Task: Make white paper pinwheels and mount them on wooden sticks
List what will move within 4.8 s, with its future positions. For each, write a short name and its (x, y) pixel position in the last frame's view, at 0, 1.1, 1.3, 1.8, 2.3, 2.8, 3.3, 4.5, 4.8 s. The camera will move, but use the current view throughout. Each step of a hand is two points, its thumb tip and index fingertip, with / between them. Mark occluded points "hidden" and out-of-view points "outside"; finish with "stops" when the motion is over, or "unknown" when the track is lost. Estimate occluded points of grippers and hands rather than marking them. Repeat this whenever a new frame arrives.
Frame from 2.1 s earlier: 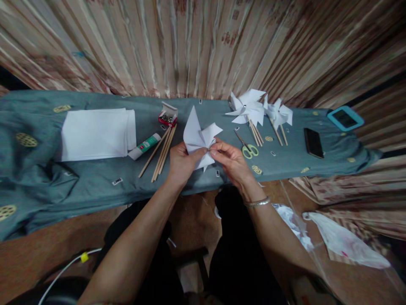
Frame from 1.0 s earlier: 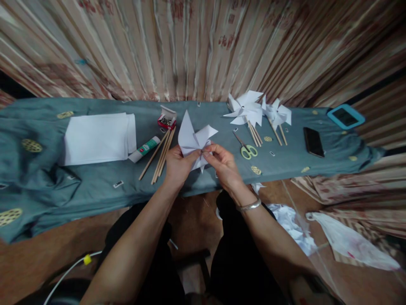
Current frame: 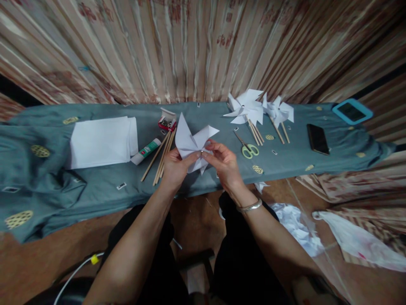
white paper pinwheel: (196, 146) (198, 148) (198, 148) (199, 149) (199, 151) (199, 152) (199, 157) stops
left hand: (204, 153)/(197, 147) (204, 154)/(198, 148) (204, 154)/(198, 148) (203, 154)/(196, 149) (202, 154)/(196, 150) (201, 156)/(195, 153) (201, 161)/(195, 159) stops
right hand: (202, 154)/(207, 150) (202, 153)/(212, 138) (202, 153)/(212, 138) (201, 154)/(209, 143) (200, 154)/(209, 145) (200, 156)/(209, 146) (199, 162)/(206, 152) (197, 163)/(201, 158) (197, 164)/(200, 159)

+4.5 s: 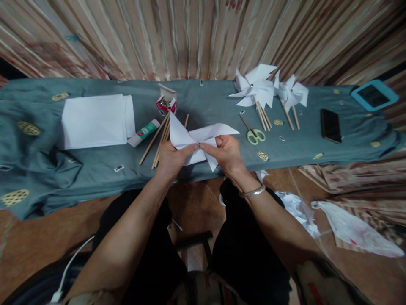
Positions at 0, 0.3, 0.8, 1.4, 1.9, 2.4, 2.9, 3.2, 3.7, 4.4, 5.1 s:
white paper pinwheel: (199, 141) (199, 143) (198, 144) (198, 145) (198, 142) (199, 141) (198, 142) (197, 141) (198, 143) (197, 143) (218, 154)
left hand: (201, 145)/(193, 144) (200, 145)/(193, 143) (201, 147)/(191, 144) (200, 148)/(192, 145) (200, 145)/(193, 141) (200, 147)/(193, 142) (201, 147)/(193, 142) (199, 146)/(192, 142) (201, 147)/(193, 142) (198, 147)/(193, 143) (188, 144)/(184, 135)
right hand: (197, 146)/(202, 141) (198, 146)/(201, 141) (196, 147)/(200, 145) (196, 149)/(200, 144) (198, 145)/(203, 140) (198, 144)/(204, 136) (197, 145)/(203, 138) (198, 144)/(204, 138) (198, 144)/(205, 137) (198, 147)/(203, 137) (226, 160)/(222, 133)

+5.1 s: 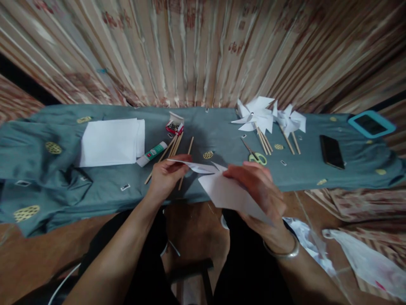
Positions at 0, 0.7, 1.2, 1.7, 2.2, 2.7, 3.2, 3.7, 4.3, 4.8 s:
white paper pinwheel: (222, 181) (223, 193) (230, 184) (241, 185) (245, 186) (243, 186) (240, 184) (229, 173) (221, 173) (215, 172)
wooden stick: (188, 155) (188, 155) (201, 153) (220, 165) (235, 172) (239, 173) (240, 173) (207, 181) (202, 183) (199, 184)
left hand: (194, 168)/(190, 159) (181, 155)/(184, 150) (200, 156)/(200, 151) (212, 174)/(210, 171) (219, 182)/(212, 179) (221, 183)/(215, 179) (219, 184)/(214, 181) (207, 182)/(213, 181) (204, 184)/(206, 182) (201, 185)/(199, 184)
right hand: (229, 189)/(226, 169) (237, 196)/(227, 181) (240, 188)/(243, 168) (249, 186)/(256, 167) (254, 187)/(263, 166) (251, 189)/(260, 164) (249, 185)/(257, 165) (238, 174)/(241, 163) (225, 175)/(225, 170) (219, 174)/(219, 167)

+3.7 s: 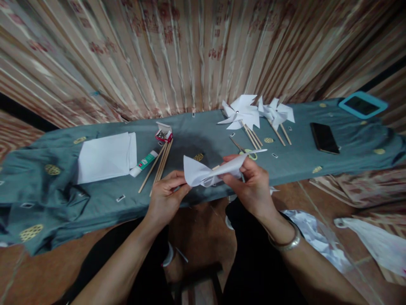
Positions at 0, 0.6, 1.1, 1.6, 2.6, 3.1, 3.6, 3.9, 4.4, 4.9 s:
white paper pinwheel: (211, 173) (206, 174) (201, 173) (199, 175) (209, 162) (206, 162) (193, 171) (189, 175) (192, 193) (197, 199)
wooden stick: (188, 183) (186, 186) (185, 187) (184, 191) (189, 181) (186, 182) (169, 187) (137, 207) (119, 201) (117, 190)
left hand: (193, 184)/(198, 182) (191, 187)/(194, 185) (189, 188)/(189, 187) (188, 191)/(187, 188) (182, 188)/(185, 186) (181, 190)/(185, 187) (191, 185)/(188, 173) (189, 179)/(185, 176) (188, 191)/(189, 187) (187, 191)/(191, 183)
right hand: (220, 173)/(222, 162) (209, 175)/(211, 170) (203, 176)/(205, 169) (201, 177)/(202, 170) (211, 163)/(210, 158) (208, 163)/(209, 159) (195, 174)/(198, 167) (192, 178)/(193, 172) (202, 198)/(194, 185) (200, 200)/(196, 183)

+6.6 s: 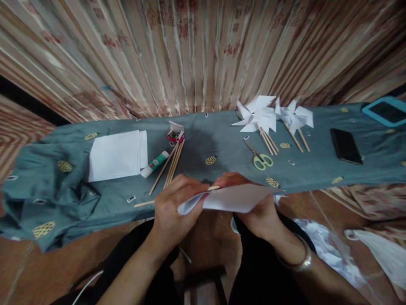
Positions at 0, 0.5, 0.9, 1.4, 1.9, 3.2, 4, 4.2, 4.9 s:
white paper pinwheel: (219, 198) (192, 142) (188, 145) (201, 132) (202, 131) (213, 136) (213, 136) (211, 135) (215, 137)
wooden stick: (148, 202) (178, 188) (192, 182) (203, 177) (204, 174) (210, 186) (209, 179) (210, 177) (213, 177)
left hand: (209, 195)/(213, 193) (196, 147)/(184, 139) (193, 148)/(187, 147) (208, 169)/(203, 163) (210, 173)/(203, 168) (217, 179)/(210, 172) stops
right hand: (219, 201)/(217, 187) (223, 178)/(215, 152) (187, 202)/(190, 197) (196, 193)/(198, 190) (205, 189)/(206, 184) (250, 150)/(251, 144) (236, 158)/(238, 152) (230, 162)/(231, 156) (226, 170)/(226, 163)

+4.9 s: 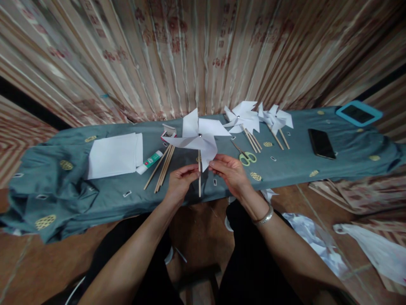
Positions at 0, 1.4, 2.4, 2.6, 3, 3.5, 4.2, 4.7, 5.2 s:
right hand: (208, 162)/(211, 158) (230, 146)/(234, 141) (195, 172)/(200, 167) (199, 169)/(203, 170) (235, 142)/(241, 133) (212, 157)/(214, 150) (229, 145)/(235, 137) (218, 151)/(222, 145) (205, 157)/(211, 151)

